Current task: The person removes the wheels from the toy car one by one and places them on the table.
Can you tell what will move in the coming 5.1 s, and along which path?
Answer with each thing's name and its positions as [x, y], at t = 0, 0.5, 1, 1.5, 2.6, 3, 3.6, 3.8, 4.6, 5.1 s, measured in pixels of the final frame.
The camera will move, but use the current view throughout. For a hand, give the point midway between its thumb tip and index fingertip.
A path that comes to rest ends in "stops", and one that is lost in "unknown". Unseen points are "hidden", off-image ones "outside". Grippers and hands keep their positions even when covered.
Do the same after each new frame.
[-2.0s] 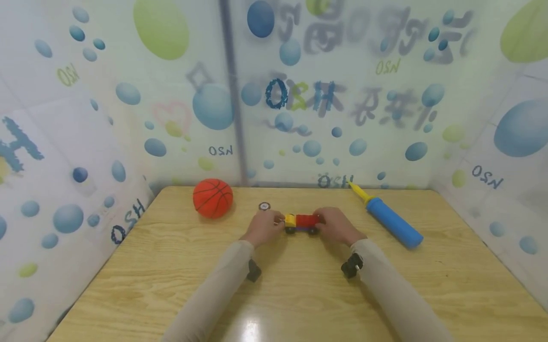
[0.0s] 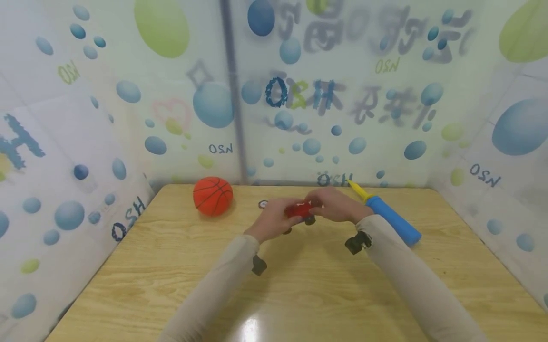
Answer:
small black toy wheel: [310, 219] [300, 206] [301, 205] [302, 203] [302, 203] [302, 202] [304, 202] [305, 201] [313, 208] [318, 213]
small black toy wheel: [287, 230] [290, 230] [296, 232] [298, 231] [301, 231] [301, 230] [302, 229] [302, 229] [297, 230] [297, 232]
left hand: [300, 210] [291, 203] stops
right hand: [301, 210] [300, 203] [293, 206] [292, 204] [292, 203] [293, 202] [296, 201] [297, 201] [306, 210] [312, 214]

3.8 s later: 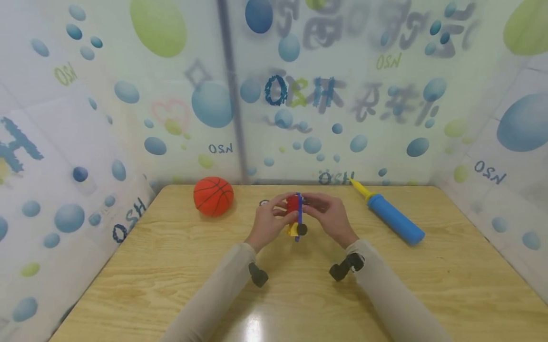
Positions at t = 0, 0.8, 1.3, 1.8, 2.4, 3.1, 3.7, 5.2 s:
small black toy wheel: [306, 201] [314, 208] [319, 213] [323, 213] [326, 211] stops
right hand: [298, 201] [307, 210] [313, 213] [317, 215] [320, 213] [323, 214] [321, 208] [290, 231]

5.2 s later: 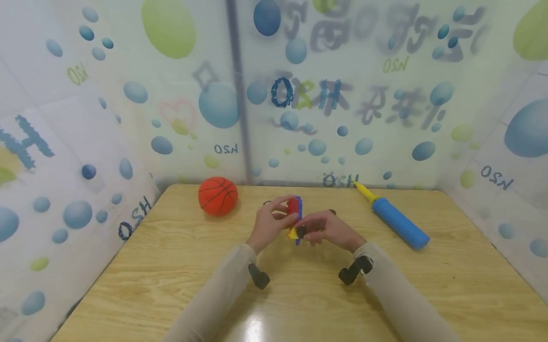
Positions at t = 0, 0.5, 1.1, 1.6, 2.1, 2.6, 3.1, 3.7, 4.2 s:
small black toy wheel: [301, 231] [300, 232] [303, 230] [306, 229] [309, 230] [313, 228] [321, 226] [335, 223] [342, 221]
right hand: [294, 232] [293, 234] [295, 231] [299, 231] [303, 231] [306, 230] [314, 229] [329, 226] [336, 222]

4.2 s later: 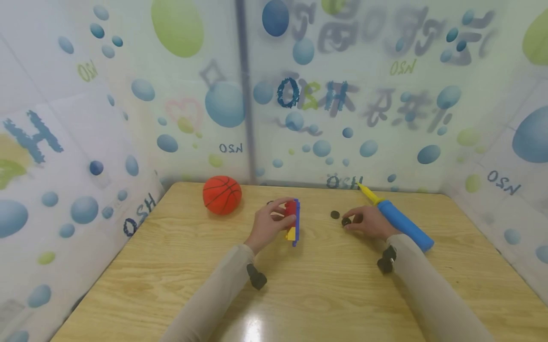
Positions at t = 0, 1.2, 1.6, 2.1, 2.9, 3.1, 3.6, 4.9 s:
right hand: [340, 223] [338, 215] [338, 216] [330, 209] [303, 218] [296, 229] [290, 237] [301, 227]

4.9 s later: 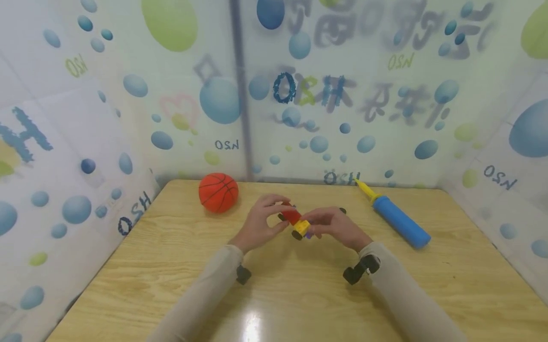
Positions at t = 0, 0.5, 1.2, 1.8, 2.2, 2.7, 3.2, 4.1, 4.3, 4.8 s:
red, yellow and blue toy truck: [296, 222] [299, 223] [294, 223] [293, 230] [294, 236] [295, 238] [292, 236] stops
small black toy wheel: [297, 235] [303, 236] [307, 231] [307, 234] [310, 232] [309, 230] [307, 225] [305, 218] stops
left hand: [288, 216] [292, 219] [291, 223] [292, 228] [296, 228] [297, 229] [296, 226] stops

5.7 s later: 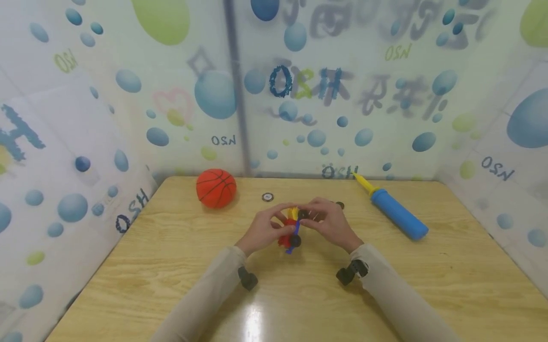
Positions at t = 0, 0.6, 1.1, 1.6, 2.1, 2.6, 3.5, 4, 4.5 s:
small black toy wheel: [302, 214] [311, 213] [323, 212] [336, 210] [345, 209] [349, 208] [348, 206] [349, 206] hidden
right hand: [294, 214] [303, 213] [317, 212] [331, 211] [340, 210] [345, 209] [346, 207] [347, 204] [333, 202]

